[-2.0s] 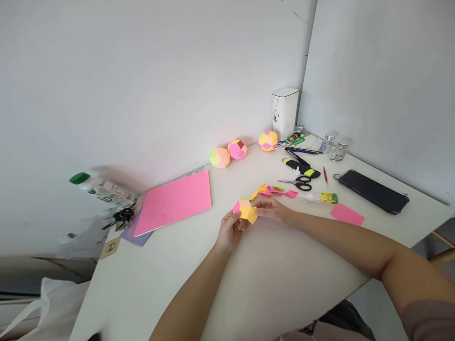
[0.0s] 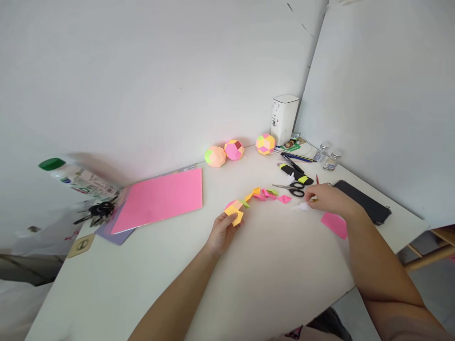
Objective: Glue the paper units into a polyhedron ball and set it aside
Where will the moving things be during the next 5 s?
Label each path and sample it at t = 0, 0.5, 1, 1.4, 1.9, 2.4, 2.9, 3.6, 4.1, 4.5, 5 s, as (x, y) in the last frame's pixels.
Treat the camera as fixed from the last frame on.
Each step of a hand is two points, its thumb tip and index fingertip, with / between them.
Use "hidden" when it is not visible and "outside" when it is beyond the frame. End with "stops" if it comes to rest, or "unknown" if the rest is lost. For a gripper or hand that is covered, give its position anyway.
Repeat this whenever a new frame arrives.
small glue bottle with yellow-green label: (306, 205) (302, 204) (265, 228) (265, 225) (266, 225) (265, 224) (265, 225) (267, 224) (271, 217) (272, 207) (273, 206)
left hand: (237, 213)/(239, 213) (238, 215)/(240, 211) (240, 217)/(242, 216) (242, 218)/(244, 221) (243, 219)/(244, 227) (243, 220)/(244, 227) (242, 220)/(245, 225) (242, 220)/(245, 226) (241, 218)/(243, 224) (234, 211)/(239, 209) (234, 211)/(239, 212)
right hand: (312, 204)/(307, 203) (299, 209)/(292, 207) (262, 232)/(255, 224) (264, 228)/(256, 220) (264, 228)/(256, 221) (263, 227)/(257, 219) (264, 229)/(256, 221) (264, 228)/(260, 221) (265, 222)/(265, 213) (268, 211)/(268, 201) (268, 209)/(269, 200)

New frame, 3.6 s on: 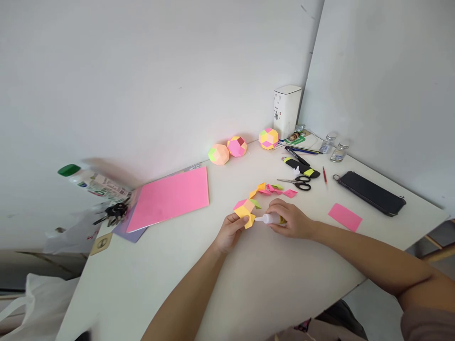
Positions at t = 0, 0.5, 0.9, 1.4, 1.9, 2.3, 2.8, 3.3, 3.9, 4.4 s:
partly assembled multicolor paper ball: (245, 210) (244, 210) (237, 206) (237, 206) (239, 206) (241, 208) (242, 209) (242, 208) (250, 216) (251, 213)
small glue bottle with yellow-green label: (273, 219) (276, 212) (278, 202) (279, 201) (301, 175) (282, 189) stops
folded pink paper unit: (290, 193) (290, 193) (290, 193) (290, 193) (290, 193) (290, 193) (290, 194) (289, 193) (270, 222) (267, 221)
left hand: (248, 216)/(251, 221) (247, 214)/(249, 220) (240, 207)/(245, 205) (240, 207)/(244, 208) (242, 208)/(245, 209) (243, 210)/(247, 211) (245, 212)/(248, 213) (245, 212)/(248, 214) (252, 215)/(259, 215) (255, 217)/(260, 217)
right hand: (270, 223)/(266, 216) (271, 217)/(271, 208) (274, 206)/(274, 196) (274, 204)/(275, 195) (296, 177)/(298, 170) (277, 192)/(279, 182) (294, 197)/(296, 198) (295, 195)/(291, 197) (274, 224)/(271, 227) (270, 229)/(267, 226)

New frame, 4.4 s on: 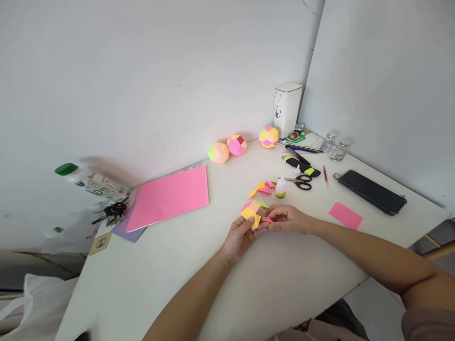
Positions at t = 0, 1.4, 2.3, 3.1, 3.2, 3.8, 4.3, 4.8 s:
partly assembled multicolor paper ball: (252, 212) (256, 216) (259, 218) (249, 214) stops
small glue bottle with yellow-green label: (281, 189) (281, 189) (281, 189) (277, 200) (275, 203) (275, 211) stops
folded pink paper unit: (267, 221) (269, 226) (265, 233) (254, 226) (254, 227) stops
left hand: (256, 216)/(261, 217) (264, 226)/(269, 226) (263, 227)/(264, 228) (252, 219)/(254, 216) (252, 220)/(254, 218) (255, 224)/(255, 221) stops
right hand: (271, 228)/(267, 225) (267, 225)/(269, 228) (273, 212)/(281, 222) (284, 201)/(274, 195) (285, 203)/(273, 199) (282, 207)/(268, 208) (283, 207)/(269, 208) (284, 206)/(271, 204)

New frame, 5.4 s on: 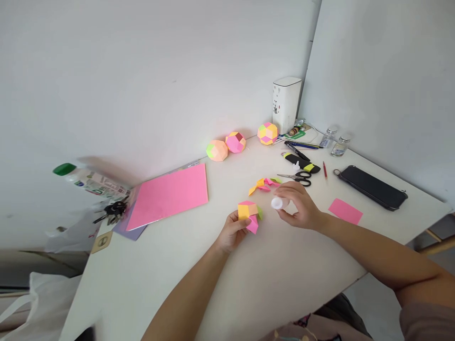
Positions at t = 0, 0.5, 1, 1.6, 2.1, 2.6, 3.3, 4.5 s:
small glue bottle with yellow-green label: (280, 203) (303, 176) (298, 178) stops
folded pink paper unit: (252, 225) (254, 224) (253, 225) (250, 218) (248, 215) (248, 215) (246, 214) (253, 223)
folded pink paper unit: hidden (275, 185) (275, 185) (275, 185) (273, 187) (262, 205) (258, 215) (253, 228)
left hand: (252, 220)/(253, 218) (251, 218)/(252, 218) (251, 220)/(253, 215) (248, 212)/(252, 210) (245, 210)/(252, 208) (245, 210)/(254, 207) (244, 208)/(250, 209) (251, 217)/(255, 213)
right hand: (279, 207)/(276, 197) (297, 181)/(300, 173) (288, 184)/(294, 177) (286, 195)/(286, 187) (269, 205)/(270, 188) (268, 222)/(261, 214) (267, 231)/(263, 230) (295, 187)/(302, 195)

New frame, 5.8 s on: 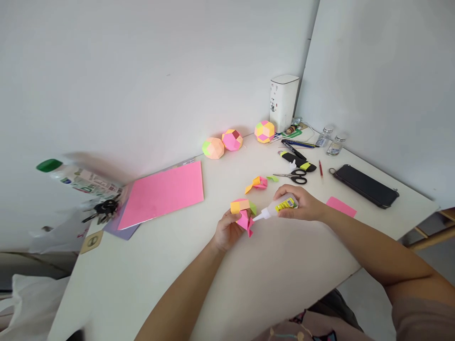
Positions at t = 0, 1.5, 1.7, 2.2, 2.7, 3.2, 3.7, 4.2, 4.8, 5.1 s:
small glue bottle with yellow-green label: (280, 207) (273, 234) (272, 233) (270, 233) (270, 234) (273, 233) (275, 235) (270, 233) (297, 195) (291, 179)
folded pink paper unit: (242, 221) (239, 218) (240, 218) (240, 220) (240, 220) (240, 219) (240, 220) (241, 220) (239, 221) (235, 227)
left hand: (242, 214)/(244, 217) (239, 211)/(245, 215) (239, 211)/(244, 216) (239, 213)/(244, 218) (240, 213)/(244, 219) (240, 212)/(244, 213) (239, 213)/(245, 218) (240, 213)/(245, 218) (238, 214)/(242, 215) (236, 219)/(237, 227)
right hand: (277, 214)/(276, 201) (280, 236)/(270, 244) (283, 236)/(271, 247) (282, 237)/(273, 248) (277, 239)/(272, 251) (283, 238)/(269, 244) (280, 241)/(270, 244) (282, 243)/(273, 251) (298, 208)/(301, 192) (288, 184)/(295, 186)

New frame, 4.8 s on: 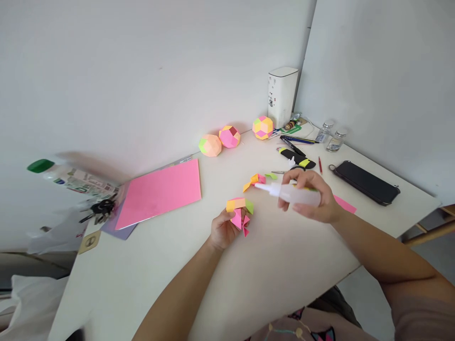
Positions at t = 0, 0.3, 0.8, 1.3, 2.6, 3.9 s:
partly assembled multicolor paper ball: (238, 208) (239, 212) (242, 214) (243, 211) (246, 213) (248, 220)
small glue bottle with yellow-green label: (295, 194) (290, 176) (288, 181) (291, 188) stops
folded pink paper unit: (237, 220) (232, 227) (238, 228) (249, 225) (252, 232) (251, 235)
folded pink paper unit: (246, 227) (246, 227) (246, 227) (257, 225) (265, 209) (257, 225)
left hand: (236, 212)/(240, 214) (234, 218)/(235, 226) (237, 223)/(242, 226) (246, 221)/(248, 215) (249, 231)/(250, 231) (246, 212)/(254, 222)
right hand: (296, 207)/(299, 191) (287, 182)/(294, 184) (290, 187)/(287, 187) (260, 241)/(267, 233) (268, 210)/(266, 209) (262, 226)/(258, 227)

